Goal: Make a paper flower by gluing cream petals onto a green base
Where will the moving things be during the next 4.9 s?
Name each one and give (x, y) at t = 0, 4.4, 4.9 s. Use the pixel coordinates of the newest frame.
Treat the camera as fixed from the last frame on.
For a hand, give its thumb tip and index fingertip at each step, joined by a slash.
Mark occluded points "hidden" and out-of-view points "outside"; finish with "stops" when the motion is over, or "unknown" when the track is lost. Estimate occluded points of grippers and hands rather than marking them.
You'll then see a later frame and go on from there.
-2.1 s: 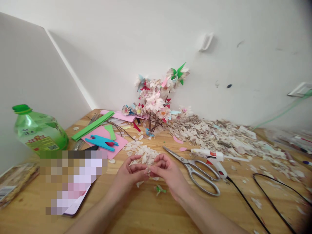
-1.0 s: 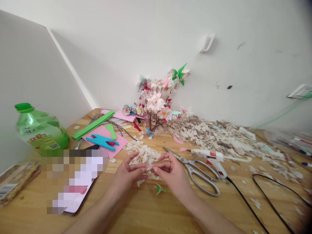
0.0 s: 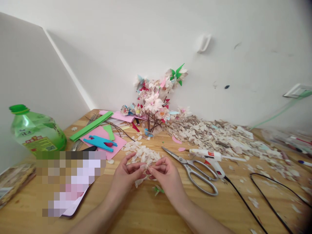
silver scissors: (190, 169) (178, 189) (192, 163)
right hand: (148, 166)/(157, 166) (182, 202)/(178, 202) (192, 170)/(196, 170)

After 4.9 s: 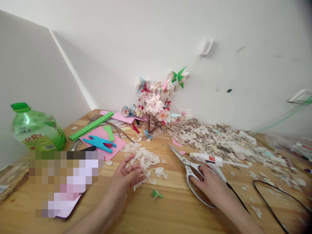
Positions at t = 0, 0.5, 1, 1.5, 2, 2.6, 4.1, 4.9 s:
silver scissors: (192, 168) (183, 171) (189, 170) stops
white hot glue gun: (211, 161) (211, 161) (211, 161) (211, 161) (211, 161) (211, 161) (192, 189) (192, 189)
cream petal: (145, 172) (148, 172) (158, 182) (161, 186) (162, 187) (153, 174) stops
left hand: (142, 167)/(134, 155) (146, 167)/(134, 157) (157, 181)/(148, 166) (161, 186)/(150, 169) (164, 185)/(152, 167) (153, 174)/(142, 162) stops
right hand: (192, 174)/(196, 175) (187, 177)/(191, 175) (179, 183)/(178, 175) (166, 188)/(172, 179) (165, 187)/(173, 182) (219, 170)/(230, 174) (184, 194)/(181, 189) (185, 194)/(183, 186)

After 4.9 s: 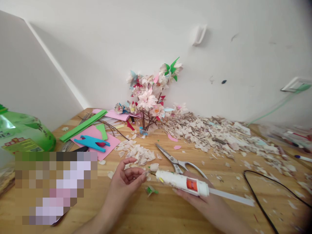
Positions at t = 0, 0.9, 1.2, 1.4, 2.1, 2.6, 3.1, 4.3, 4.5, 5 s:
white hot glue gun: (186, 184) (186, 184) (191, 176) (199, 158) (202, 157) stops
green paper flower base: (151, 190) (151, 190) (151, 190) (151, 190) (151, 190) (153, 194) (160, 180) (154, 199) (152, 201) (153, 202)
cream petal: (148, 174) (148, 174) (148, 174) (147, 173) (144, 170) (143, 170) (142, 171) (152, 191) hidden hidden
left hand: (146, 173)/(135, 161) (147, 174)/(136, 162) (147, 174)/(136, 162) (145, 173)/(134, 160) (143, 170)/(132, 158) (142, 171)/(131, 157) (140, 171)/(131, 159) (141, 198)/(151, 191) (143, 200)/(156, 194) (142, 203)/(160, 194)
right hand: (179, 189)/(178, 181) (179, 189)/(179, 188) (183, 180)/(180, 175) (192, 164)/(190, 160) (202, 184)/(210, 185) (162, 193)/(157, 186) (160, 182)/(170, 172) (166, 193)/(160, 191) (165, 196)/(158, 192) (166, 196)/(157, 194)

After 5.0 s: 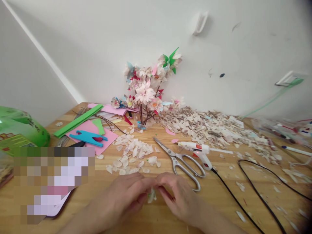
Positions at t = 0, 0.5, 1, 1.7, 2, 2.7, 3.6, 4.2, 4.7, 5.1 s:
green paper flower base: (152, 193) (152, 193) (154, 187) (154, 189) (154, 192) (154, 193) (155, 182) (156, 181) (151, 183) (149, 182)
left hand: (141, 194)/(159, 185) (141, 195)/(158, 186) (147, 188)/(147, 162) (149, 189)/(148, 163) (147, 194)/(148, 166) (145, 199)/(148, 168) (143, 197)/(148, 160) (118, 155)/(116, 141) (89, 138)/(79, 128) (109, 145)/(93, 128)
right hand: (164, 187)/(156, 185) (164, 188)/(157, 186) (160, 183)/(165, 172) (153, 192)/(163, 170) (154, 196)/(161, 172) (155, 200)/(160, 174) (159, 180)/(165, 170) (164, 178)/(163, 169) (164, 183)/(154, 169) (167, 189)/(156, 168)

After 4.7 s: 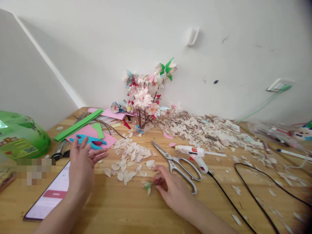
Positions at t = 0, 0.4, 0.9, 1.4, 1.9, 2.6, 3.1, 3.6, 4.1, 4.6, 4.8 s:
cream petal: hidden hidden hidden hidden hidden hidden hidden (144, 167) (149, 171) (149, 173) (149, 174)
left hand: (90, 141)/(80, 133) (108, 149)/(93, 132) (121, 168)/(127, 147) (125, 179)/(135, 154) (123, 175)/(135, 153) (123, 168)/(130, 150) (124, 168)/(134, 152) (144, 165)/(135, 154) (147, 169)/(140, 156) (149, 173)/(143, 159) (150, 173)/(143, 159)
right hand: (161, 186)/(152, 172) (164, 192)/(153, 171) (162, 179)/(160, 164) (166, 166)/(164, 163) (164, 171)/(163, 162) (163, 170)/(162, 162) (164, 168)/(162, 163) (160, 169)/(161, 161) (153, 171)/(157, 162) (153, 174)/(157, 163) (152, 174)/(157, 164)

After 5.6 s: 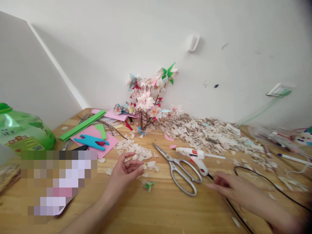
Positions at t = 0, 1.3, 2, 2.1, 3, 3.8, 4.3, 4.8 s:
white hot glue gun: (195, 155) (195, 155) (195, 155) (195, 155) (195, 155) (195, 155) (192, 152) (192, 148)
cream petal: (145, 166) (151, 176) (149, 176) (149, 176) (149, 173) (145, 169) (144, 168) (151, 181)
left hand: (144, 167)/(134, 155) (149, 178)/(141, 158) (149, 174)/(140, 158) (149, 174)/(140, 158) (147, 173)/(139, 158) (144, 168)/(135, 158) (143, 169)/(135, 157) (142, 189)/(152, 184)
right hand: (208, 183)/(216, 189) (155, 176)/(163, 167) (153, 176)/(161, 171) (153, 176)/(161, 170) (152, 173)/(163, 167) (172, 178)/(178, 175) (198, 165)/(198, 158) (188, 154)/(187, 154)

